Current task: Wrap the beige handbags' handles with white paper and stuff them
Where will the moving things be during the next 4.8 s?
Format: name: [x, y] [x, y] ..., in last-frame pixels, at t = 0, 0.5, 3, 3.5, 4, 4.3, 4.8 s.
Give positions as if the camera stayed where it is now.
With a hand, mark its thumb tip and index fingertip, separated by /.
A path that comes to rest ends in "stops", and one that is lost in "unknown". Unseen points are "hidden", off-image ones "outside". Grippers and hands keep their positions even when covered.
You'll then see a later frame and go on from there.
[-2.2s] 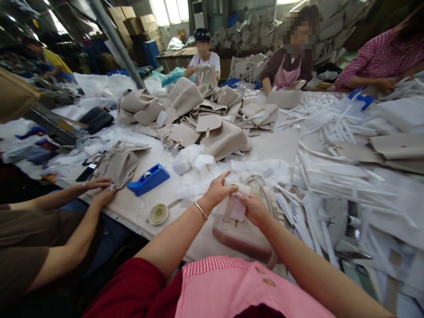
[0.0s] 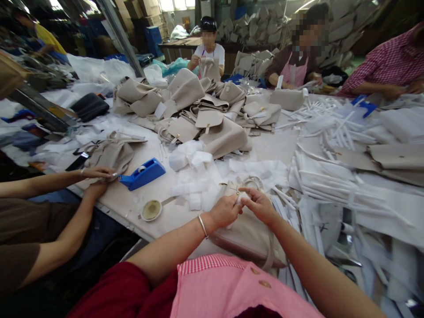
white wrapping paper sheet: [241, 201] [238, 211] [247, 206] [254, 215] [254, 215] [254, 215] [249, 208]
left hand: [246, 203]/[242, 211] [243, 203]/[246, 213] [252, 211]/[247, 212] [250, 219]/[246, 221] [249, 221]/[250, 215] [250, 219]/[248, 216] [251, 211]/[250, 217]

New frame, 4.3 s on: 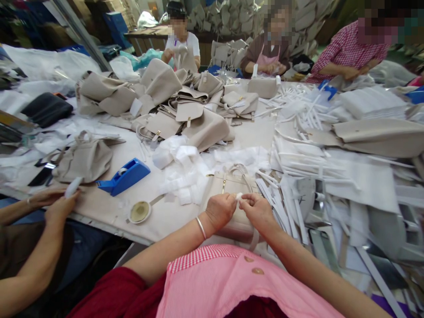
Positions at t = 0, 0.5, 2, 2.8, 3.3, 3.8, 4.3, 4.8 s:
white wrapping paper sheet: [239, 198] [234, 192] [230, 199] [232, 194] [231, 194] [229, 190] [227, 189] [226, 187]
left hand: [236, 202]/[234, 200] [235, 194]/[236, 200] [227, 194]/[232, 199] [226, 203]/[228, 209] [226, 205]/[227, 213] [226, 200]/[224, 207] [224, 200]/[221, 205] [224, 199]/[222, 204]
right hand: [240, 200]/[240, 200] [235, 192]/[238, 193] [236, 191]/[235, 194] [225, 199]/[226, 202] [225, 197]/[229, 202] [313, 186]/[308, 188] [300, 213]/[293, 214] [334, 228]/[327, 224]

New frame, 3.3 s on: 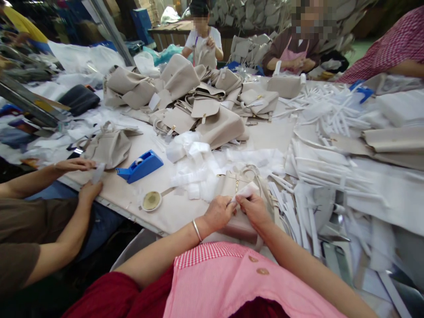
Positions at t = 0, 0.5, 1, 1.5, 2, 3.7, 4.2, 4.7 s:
white wrapping paper sheet: [242, 194] [240, 190] [238, 189] [237, 187] [239, 193] [235, 190] [238, 191] [232, 190]
left hand: [236, 204]/[237, 213] [236, 200]/[234, 206] [234, 199]/[231, 204] [235, 198]/[231, 203] [233, 202]/[232, 209] [233, 200]/[229, 198] [235, 201]/[232, 200] [228, 198]/[228, 203]
right hand: [236, 197]/[240, 202] [335, 196]/[328, 198] [315, 223]/[307, 224] [354, 245]/[346, 239] [350, 246]/[335, 239] [350, 222]/[346, 224] [353, 244]/[352, 248] unknown

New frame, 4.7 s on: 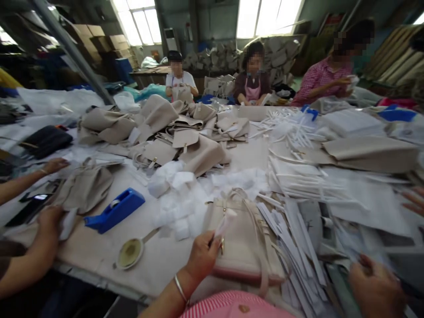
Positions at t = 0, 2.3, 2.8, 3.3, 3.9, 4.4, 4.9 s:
white wrapping paper sheet: [223, 225] [229, 224] [230, 225] [230, 226] [235, 233] [235, 234] [237, 239]
left hand: [219, 236]/[221, 242] [228, 239]/[227, 241] [229, 239]/[227, 239] [224, 241]/[224, 248] [226, 249]/[224, 251] stops

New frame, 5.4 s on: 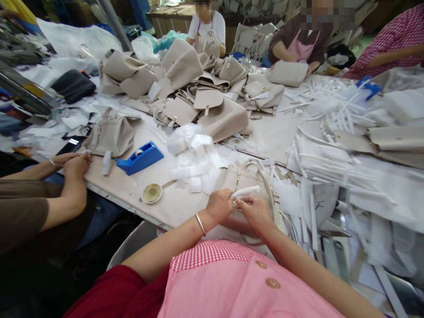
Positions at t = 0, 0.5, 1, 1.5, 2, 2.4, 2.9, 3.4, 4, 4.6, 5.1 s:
white wrapping paper sheet: [246, 192] [237, 185] [235, 182] [236, 186] [244, 205] [246, 213] [245, 210] [242, 204] [240, 203] [239, 200] [234, 195]
left hand: [233, 197]/[235, 199] [232, 194]/[235, 197] [231, 190]/[231, 195] [228, 191]/[230, 194] [232, 205]/[236, 203] [233, 207]/[233, 207] [231, 206]/[234, 205] [233, 205]/[233, 204] [233, 205]/[234, 203] [232, 204]/[233, 201] [233, 200]/[230, 200]
right hand: [238, 200]/[237, 203] [234, 194]/[233, 199] [231, 193]/[229, 197] [232, 195]/[229, 194] [245, 193]/[235, 186] [238, 188]/[235, 186] [240, 200]/[235, 200] [235, 194]/[235, 198] [239, 198]/[230, 197] [235, 191]/[233, 196] [235, 193]/[234, 200]

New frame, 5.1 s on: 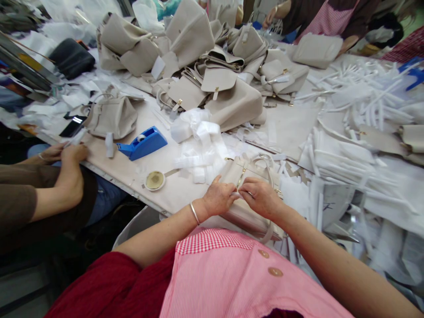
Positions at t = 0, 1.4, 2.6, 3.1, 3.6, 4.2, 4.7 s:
beige handbag with gold zipper: [250, 198] [250, 198] [250, 198] [260, 211] [267, 201] [262, 198] [263, 203]
white wrapping paper sheet: [240, 193] [246, 180] hidden [236, 183] stops

